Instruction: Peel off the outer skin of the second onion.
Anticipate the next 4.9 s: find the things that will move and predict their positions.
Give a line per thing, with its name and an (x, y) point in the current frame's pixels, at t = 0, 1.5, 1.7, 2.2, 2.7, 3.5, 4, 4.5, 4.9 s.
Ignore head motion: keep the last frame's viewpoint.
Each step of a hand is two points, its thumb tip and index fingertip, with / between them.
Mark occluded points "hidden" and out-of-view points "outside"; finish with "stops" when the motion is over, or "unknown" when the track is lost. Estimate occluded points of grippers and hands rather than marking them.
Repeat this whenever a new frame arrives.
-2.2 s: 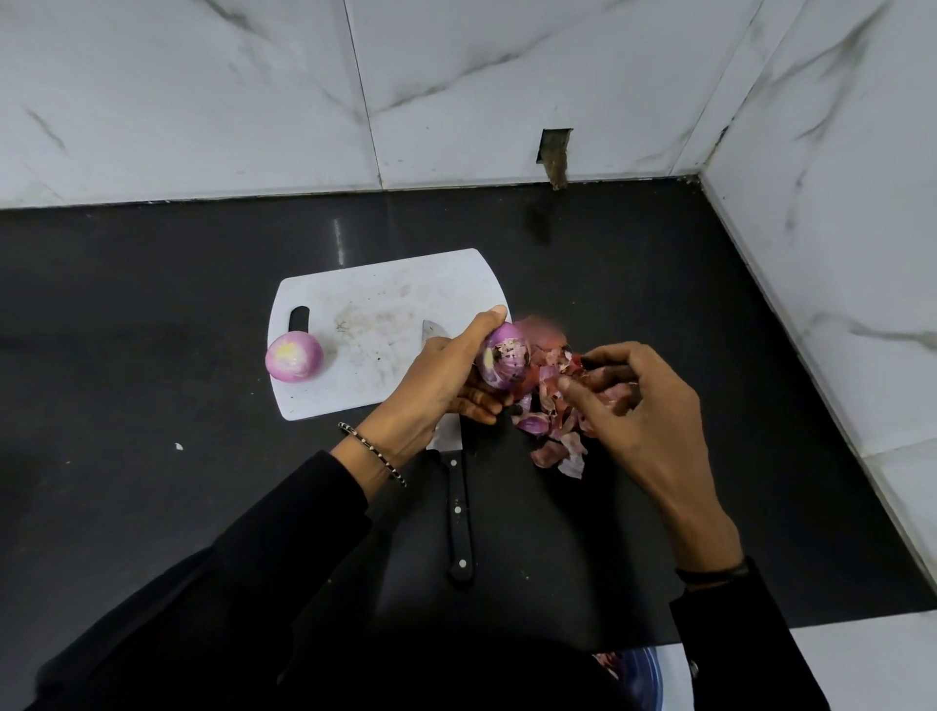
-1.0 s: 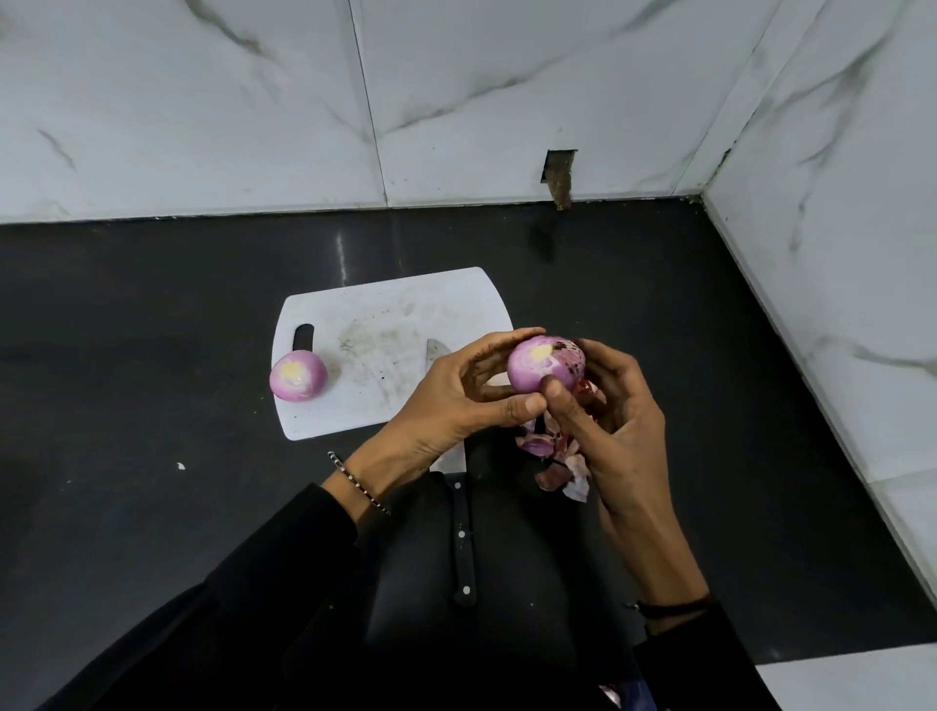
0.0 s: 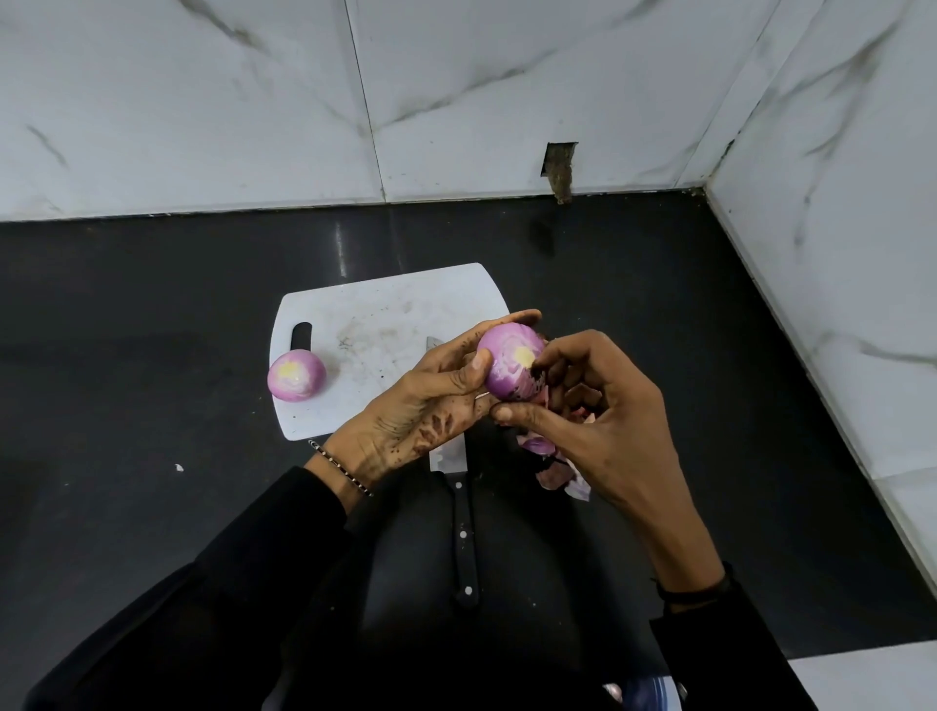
partly peeled red onion: (511, 361) (496, 360) (496, 360) (498, 357) (498, 355) (499, 349) (502, 351) (494, 349) (487, 337)
left hand: (505, 352)/(536, 323) (482, 346)/(520, 332) (485, 345)/(518, 333) (482, 347)/(521, 333) (489, 349)/(521, 319) (495, 353)/(514, 312) (500, 356)/(517, 311) (486, 342)/(507, 316) (465, 300)/(509, 332)
right hand: (507, 408)/(535, 358) (475, 405)/(522, 361) (479, 407)/(518, 358) (480, 403)/(532, 372) (485, 404)/(526, 353) (487, 395)/(515, 381) (489, 397)/(532, 351) (487, 395)/(544, 361) (547, 374)/(552, 365)

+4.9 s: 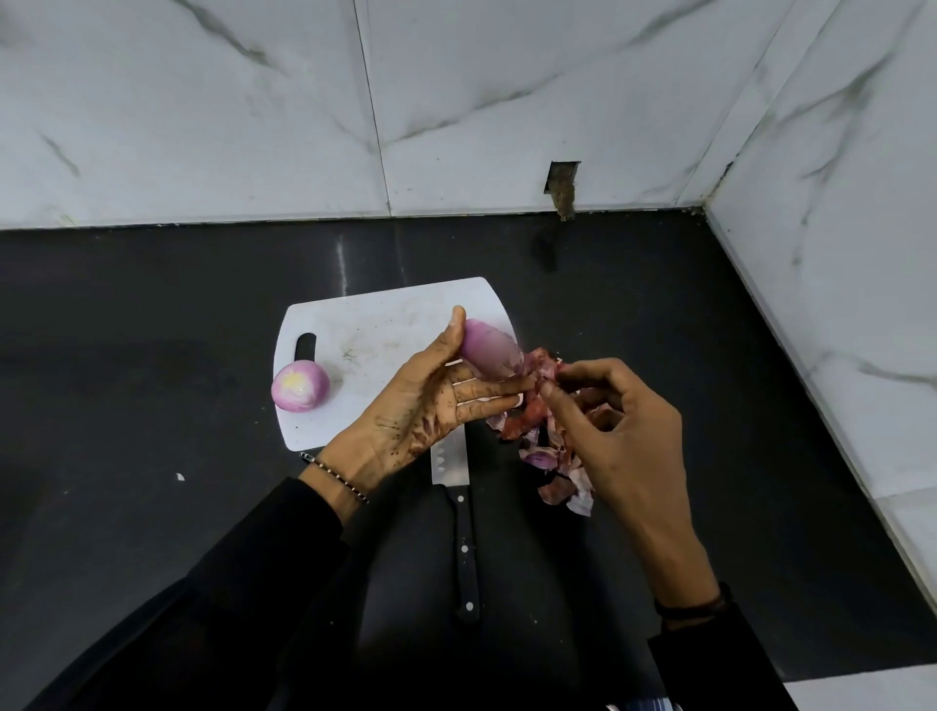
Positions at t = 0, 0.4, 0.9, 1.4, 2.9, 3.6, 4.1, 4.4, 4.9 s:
partly peeled red onion: (492, 350) (513, 362) (515, 371) (516, 371) (532, 375) (523, 379) (513, 373) (510, 377) (522, 379)
left hand: (472, 315)/(513, 346) (514, 325)/(529, 366) (526, 325)/(536, 364) (522, 326)/(540, 370) (530, 335)/(550, 354) (515, 366)/(536, 358) (505, 340)/(530, 349) (504, 345)/(523, 351) (517, 354)/(538, 376)
right hand: (551, 389)/(556, 380) (567, 373)/(564, 360) (507, 419)/(547, 356) (500, 409)/(537, 361) (552, 350)/(524, 398) (538, 407)/(526, 409) (542, 420)/(532, 404) (545, 388)/(523, 401) (529, 394)/(525, 406)

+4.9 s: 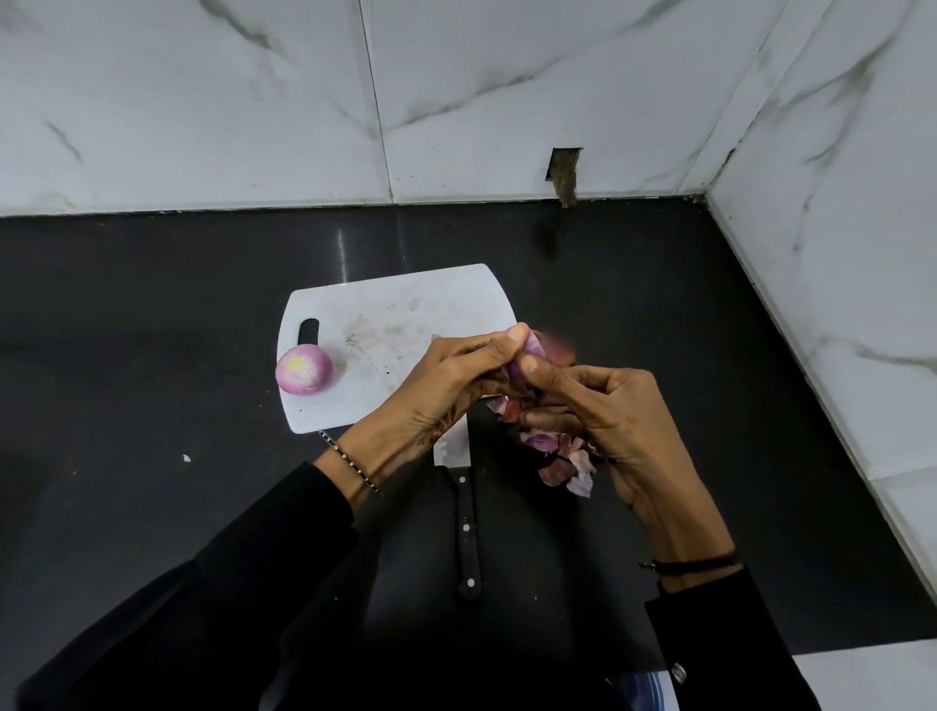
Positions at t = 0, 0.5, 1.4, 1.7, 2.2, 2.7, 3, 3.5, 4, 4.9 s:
left hand: (520, 334)/(540, 357) (528, 333)/(541, 366) (544, 328)/(533, 382) (547, 331)/(528, 381) (539, 334)/(527, 370) (543, 334)/(527, 377) (538, 333)/(529, 370) (541, 325)/(529, 362) (530, 324)/(519, 365) (512, 341)/(525, 388)
right hand: (531, 373)/(527, 386) (537, 391)/(534, 400) (551, 367)/(526, 405) (536, 364)/(521, 403) (523, 409)/(517, 407) (541, 372)/(525, 397) (531, 393)/(523, 406) (531, 410)/(523, 406) (523, 413)/(520, 411) (549, 377)/(559, 371)

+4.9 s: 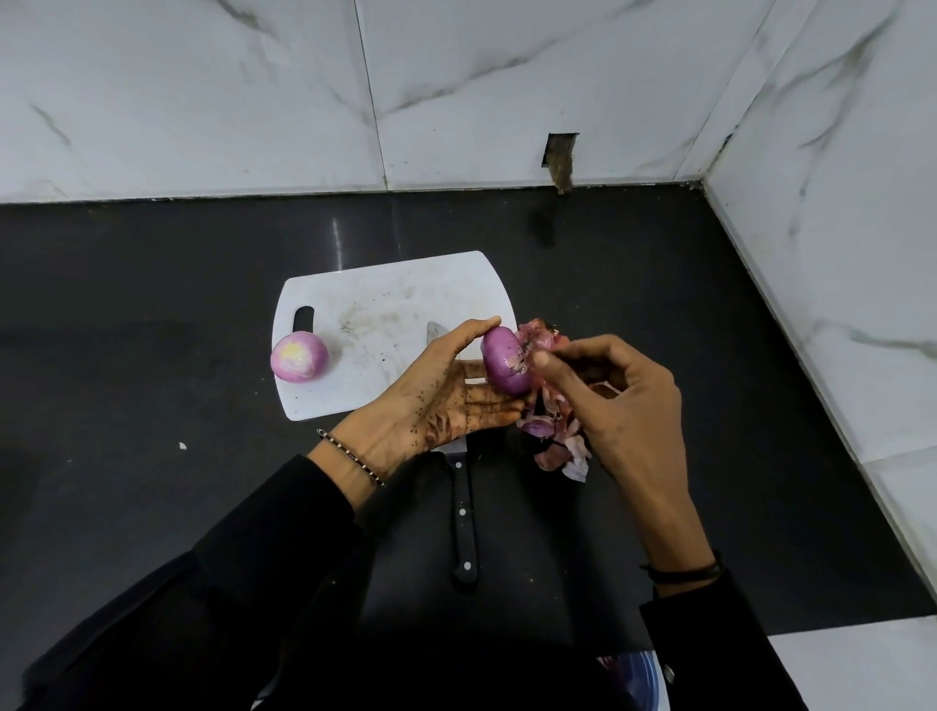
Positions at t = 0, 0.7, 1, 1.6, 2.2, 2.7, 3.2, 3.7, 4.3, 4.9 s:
partly peeled red onion: (508, 359) (494, 362) (488, 363) (498, 353) (496, 356) (500, 352) (496, 349) (497, 349) (488, 348) (492, 340)
left hand: (506, 326)/(520, 374) (509, 323)/(512, 369) (505, 326)/(504, 370) (506, 316)/(515, 360) (504, 317)/(514, 366) (510, 309)/(519, 352) (499, 313)/(534, 360) (502, 311)/(532, 349) (492, 304)/(522, 351) (485, 297)/(518, 339)
right hand: (543, 362)/(554, 355) (487, 373)/(503, 380) (509, 368)/(504, 373) (507, 378)/(514, 351) (532, 361)/(539, 355) (518, 358)/(523, 348) (558, 370)/(560, 360) (511, 370)/(534, 327) (506, 378)/(521, 334) (509, 371)/(523, 334)

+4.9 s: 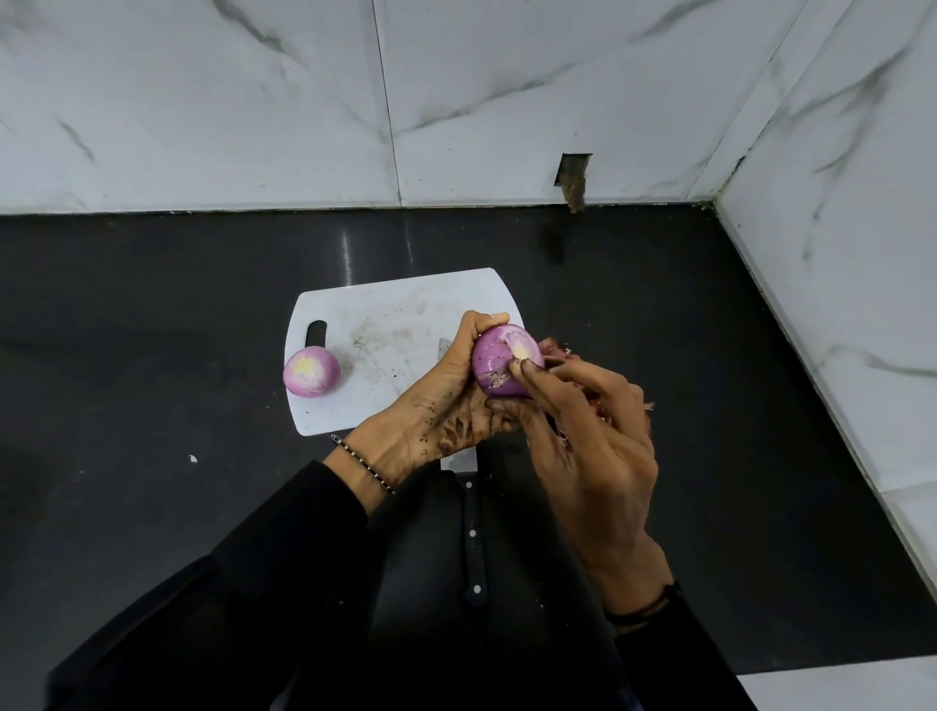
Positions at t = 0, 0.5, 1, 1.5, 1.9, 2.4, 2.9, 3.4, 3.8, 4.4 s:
left hand: (499, 317)/(532, 359) (501, 317)/(528, 365) (509, 322)/(529, 377) (504, 323)/(525, 375) (508, 323)/(529, 380) (505, 317)/(534, 369) (504, 319)/(535, 366) (504, 328)/(525, 367) (502, 321)/(521, 360) (515, 327)/(534, 368)
right hand: (524, 394)/(540, 357) (494, 404)/(522, 359) (486, 409)/(512, 386) (486, 412)/(512, 363) (489, 412)/(517, 384) (495, 402)/(515, 364) (497, 399)/(529, 369) (513, 396)/(515, 379) (508, 410)/(515, 400) (545, 394)/(552, 367)

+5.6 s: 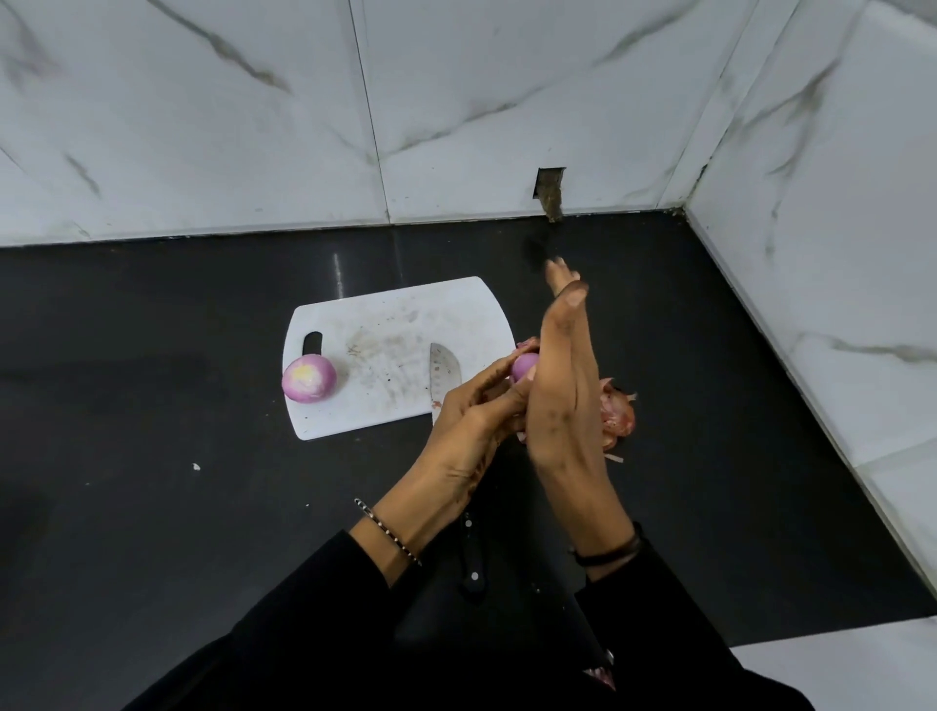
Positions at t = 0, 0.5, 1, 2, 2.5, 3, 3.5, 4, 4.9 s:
partly peeled red onion: (529, 377) (521, 373) (513, 370) (481, 370) (483, 378) (489, 364) (495, 349) (490, 350) (483, 364)

